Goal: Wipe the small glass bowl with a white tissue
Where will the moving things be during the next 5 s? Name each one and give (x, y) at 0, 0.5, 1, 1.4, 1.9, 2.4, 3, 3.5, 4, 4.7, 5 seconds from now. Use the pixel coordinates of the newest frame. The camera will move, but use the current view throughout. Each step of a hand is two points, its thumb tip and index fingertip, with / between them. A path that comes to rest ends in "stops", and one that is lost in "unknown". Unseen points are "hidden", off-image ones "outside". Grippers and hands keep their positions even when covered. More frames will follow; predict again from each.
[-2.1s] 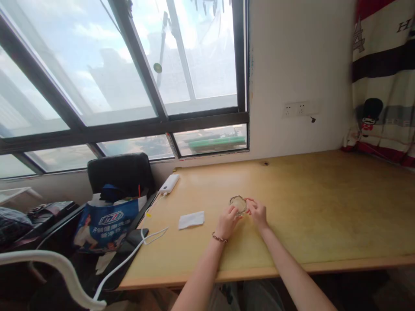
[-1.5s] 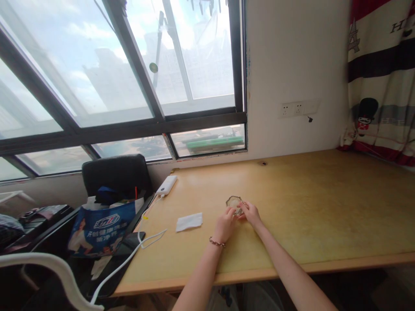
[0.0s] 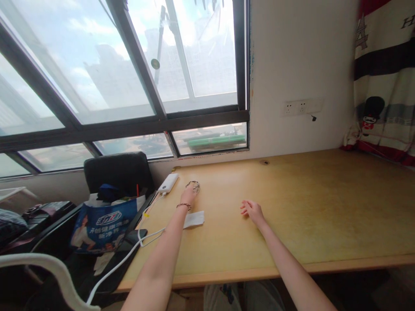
white tissue: (194, 219) (194, 219) (194, 219) (194, 219) (194, 219) (194, 219) (244, 200) (241, 200) (243, 202) (248, 204) (245, 204)
left hand: (197, 193)/(197, 186) (247, 203)/(252, 203) (245, 206)/(251, 207) (245, 204)/(250, 206) (241, 202)/(244, 207) (214, 200)/(203, 199) (246, 212)/(249, 210) (240, 204)/(241, 206) (238, 200)/(238, 200) (250, 208)/(247, 202) (244, 205)/(245, 200)
right hand: (244, 201)/(242, 205) (244, 203)/(245, 216) (243, 205)/(244, 221) (243, 204)/(244, 220) (242, 204)/(241, 219) (248, 199)/(244, 211) (252, 197)/(247, 209) (254, 196)/(250, 204) (248, 199)/(247, 196) stops

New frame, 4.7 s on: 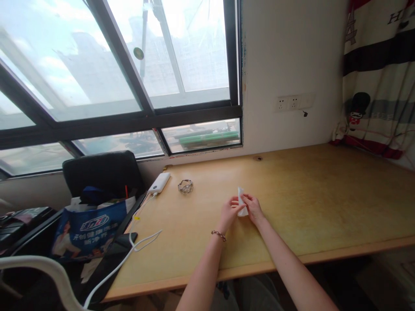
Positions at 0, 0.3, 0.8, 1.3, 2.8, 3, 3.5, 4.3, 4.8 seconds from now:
small glass bowl: (185, 186) (185, 186) (185, 186) (185, 186) (184, 186) (186, 189) (232, 193) (231, 191) (228, 192)
white tissue: (242, 202) (239, 202) (238, 203) (236, 199) (234, 203) (236, 202) (238, 200) (237, 194) (233, 197)
left hand: (244, 205)/(242, 199) (239, 202)/(239, 198) (235, 199)/(236, 199) (227, 198)/(229, 199) (190, 192)/(186, 189) (190, 193)/(189, 191) (229, 206)/(231, 201) (231, 195)/(227, 192) (232, 198)/(224, 194)
right hand: (242, 197)/(241, 195) (243, 197)/(241, 196) (242, 198)/(240, 196) (246, 195)/(246, 194) (241, 196)/(244, 205) (243, 194)/(246, 204) (241, 194)/(239, 198) (241, 188)/(236, 187) (235, 193)/(236, 185)

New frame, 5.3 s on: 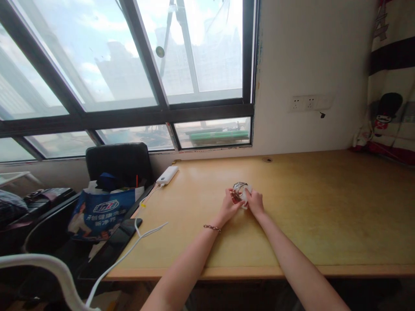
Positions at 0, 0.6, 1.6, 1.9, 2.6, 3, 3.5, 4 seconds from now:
small glass bowl: (241, 192) (238, 193) (241, 197) (241, 194) (238, 200) (244, 193) (243, 193) (240, 196)
left hand: (244, 201)/(236, 192) (239, 195)/(237, 188) (238, 194)/(241, 200) (245, 200)/(243, 196) (235, 192)/(240, 200) (249, 204)/(247, 195) (241, 195)/(246, 195) (235, 193)/(243, 198)

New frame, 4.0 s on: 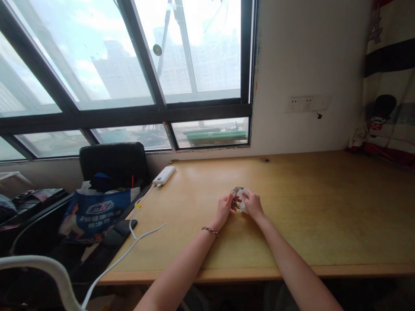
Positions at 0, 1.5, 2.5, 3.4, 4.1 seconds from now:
small glass bowl: (237, 197) (239, 195) (237, 202) (232, 191) (231, 191)
white tissue: (243, 199) (244, 203) (243, 202) (245, 189) (240, 189)
left hand: (233, 193)/(240, 198) (241, 197)/(242, 193) (235, 197)/(240, 198) (232, 194)/(231, 192) (233, 193)/(233, 190)
right hand: (244, 193)/(242, 194) (245, 195)/(244, 198) (240, 195)/(239, 198) (251, 192)/(246, 186) (235, 198)/(234, 198)

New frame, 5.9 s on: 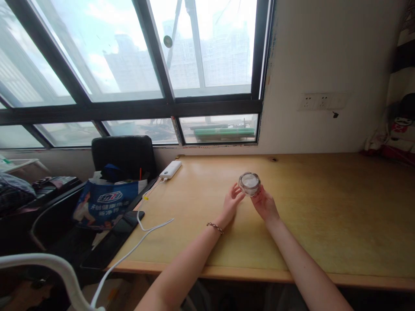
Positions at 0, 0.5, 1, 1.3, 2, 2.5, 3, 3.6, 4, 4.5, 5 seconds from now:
small glass bowl: (250, 183) (249, 190) (251, 190) (253, 190) (249, 197) (249, 198) (248, 198) (247, 192) (250, 190) (256, 189) (251, 198)
white tissue: (250, 183) (247, 193) (246, 197) (242, 198) (236, 190) (244, 192) (240, 191) (243, 199) (245, 200) (250, 190) (248, 188)
left hand: (245, 194)/(241, 182) (248, 199)/(250, 192) (249, 198)/(250, 193) (250, 200)/(250, 193) (241, 194)/(240, 190) (244, 196)/(247, 190) (240, 190)/(244, 190) (240, 194)/(244, 194) (242, 194)/(246, 196) (249, 202)/(255, 191) (245, 196)/(250, 189)
right hand: (260, 185)/(256, 180) (257, 187)/(249, 185) (261, 187)/(253, 184) (263, 187)/(257, 186) (250, 192)/(250, 195) (249, 192)/(248, 197) (259, 187)/(253, 197) (250, 192)/(248, 187) (249, 191)/(248, 190) (263, 185)/(258, 184) (256, 188)/(249, 194)

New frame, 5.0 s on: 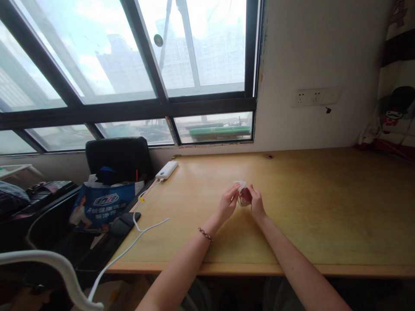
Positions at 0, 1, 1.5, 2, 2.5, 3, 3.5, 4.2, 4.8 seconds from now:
small glass bowl: (245, 195) (247, 197) (248, 192) (253, 188) (252, 188) (255, 187) (244, 192) (245, 192) (241, 187)
white tissue: (242, 186) (244, 186) (241, 186) (245, 194) (241, 194) (249, 188) (249, 188) (235, 194) (236, 197)
left hand: (239, 193)/(244, 186) (241, 197)/(247, 188) (239, 196)/(244, 185) (245, 202)/(249, 192) (241, 202)/(246, 190) (246, 205)/(255, 194) (248, 206)/(257, 197) (238, 191)/(242, 192) (234, 190)/(238, 191)
right hand: (250, 185)/(243, 191) (250, 187)/(249, 187) (254, 186)/(252, 185) (262, 184)/(260, 183) (261, 184)/(260, 184) (262, 186)/(260, 184) (250, 189)/(247, 189) (252, 185)/(247, 188) (237, 194)/(237, 196)

